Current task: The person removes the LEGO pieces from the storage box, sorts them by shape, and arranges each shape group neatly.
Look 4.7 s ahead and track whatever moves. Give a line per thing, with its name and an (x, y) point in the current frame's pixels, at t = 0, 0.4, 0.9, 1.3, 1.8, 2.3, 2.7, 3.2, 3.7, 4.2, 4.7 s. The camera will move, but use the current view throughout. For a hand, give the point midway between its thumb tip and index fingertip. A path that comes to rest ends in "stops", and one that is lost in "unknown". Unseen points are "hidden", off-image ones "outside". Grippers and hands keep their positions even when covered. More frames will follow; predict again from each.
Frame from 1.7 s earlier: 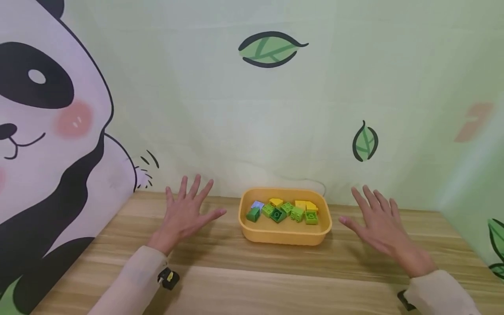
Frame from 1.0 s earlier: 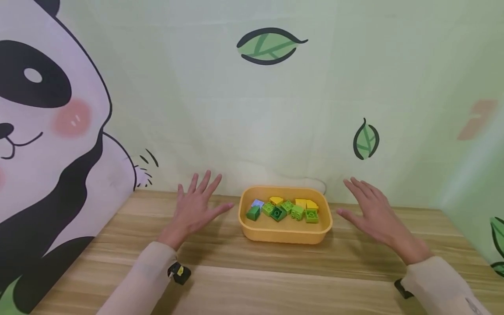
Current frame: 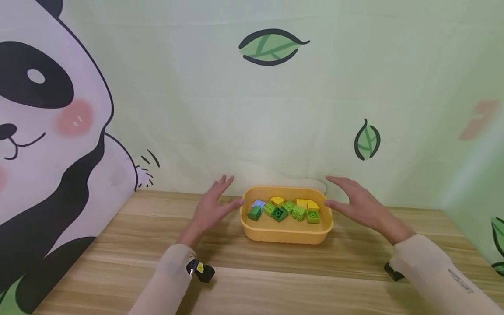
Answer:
light green square LEGO brick: (298, 213) (298, 213) (298, 213) (298, 213) (298, 213) (298, 213) (298, 213) (299, 214) (298, 211) (294, 205) (285, 203)
left hand: (237, 186) (240, 188) (242, 191) (243, 195) stops
right hand: (316, 188) (312, 190) (304, 196) (298, 199) (292, 205) (291, 208) (291, 208) (290, 210) (290, 207) (289, 201) (282, 200)

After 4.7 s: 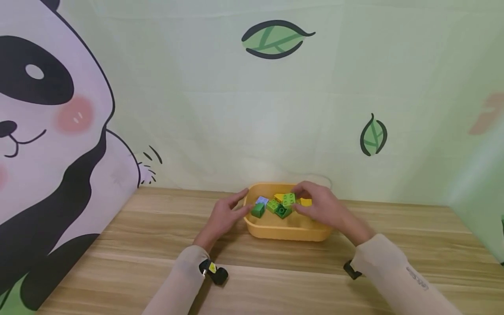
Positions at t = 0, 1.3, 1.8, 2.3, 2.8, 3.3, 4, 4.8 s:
light green square LEGO brick: (289, 200) (259, 227) (250, 240) (249, 250) (247, 256) stops
right hand: (286, 197) (257, 221) (250, 234) (248, 243) (247, 249) (247, 249) (246, 250) (251, 232)

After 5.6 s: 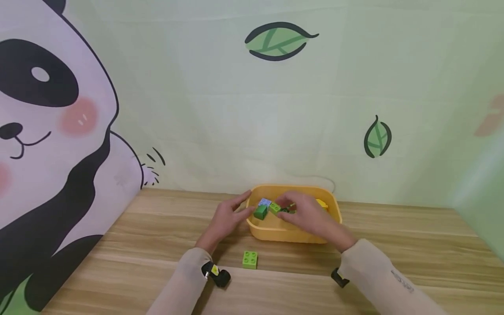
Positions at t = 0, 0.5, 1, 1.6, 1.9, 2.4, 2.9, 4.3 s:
light green square LEGO brick: (275, 207) (275, 207) (275, 207) (276, 207) (276, 210) (276, 212) (276, 210) (276, 223)
right hand: (271, 207) (271, 201) (269, 201) (267, 206) (269, 206) (269, 209) (268, 205) (271, 219)

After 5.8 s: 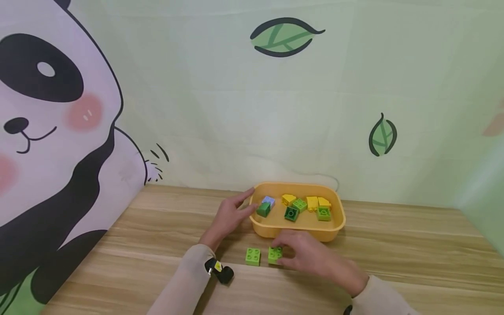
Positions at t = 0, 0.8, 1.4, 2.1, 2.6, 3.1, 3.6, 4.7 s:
right hand: (268, 248) (267, 250) (269, 248) (273, 230) (280, 213) (288, 205) stops

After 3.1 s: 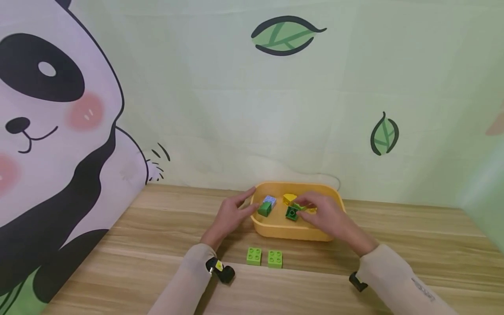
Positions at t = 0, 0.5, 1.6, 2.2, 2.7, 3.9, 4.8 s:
light green square LEGO brick: (300, 206) (300, 206) (300, 206) (301, 209) (303, 212) (300, 210) (300, 224)
right hand: (290, 205) (294, 201) (293, 204) (293, 206) (294, 210) (291, 205) (291, 220)

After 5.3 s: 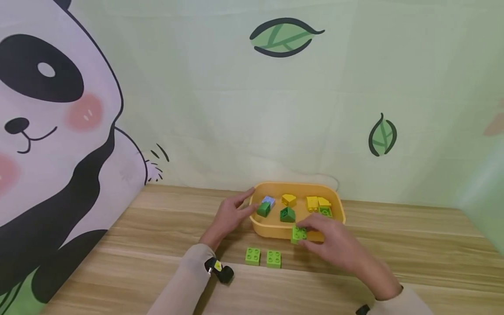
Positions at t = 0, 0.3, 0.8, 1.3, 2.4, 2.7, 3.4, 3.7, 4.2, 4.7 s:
light green square LEGO brick: (299, 234) (299, 239) (297, 249) (299, 256) (297, 261) stops
right hand: (290, 229) (290, 234) (288, 242) (289, 249) (288, 254) (288, 254) (291, 246) (293, 238) (298, 216) (305, 206)

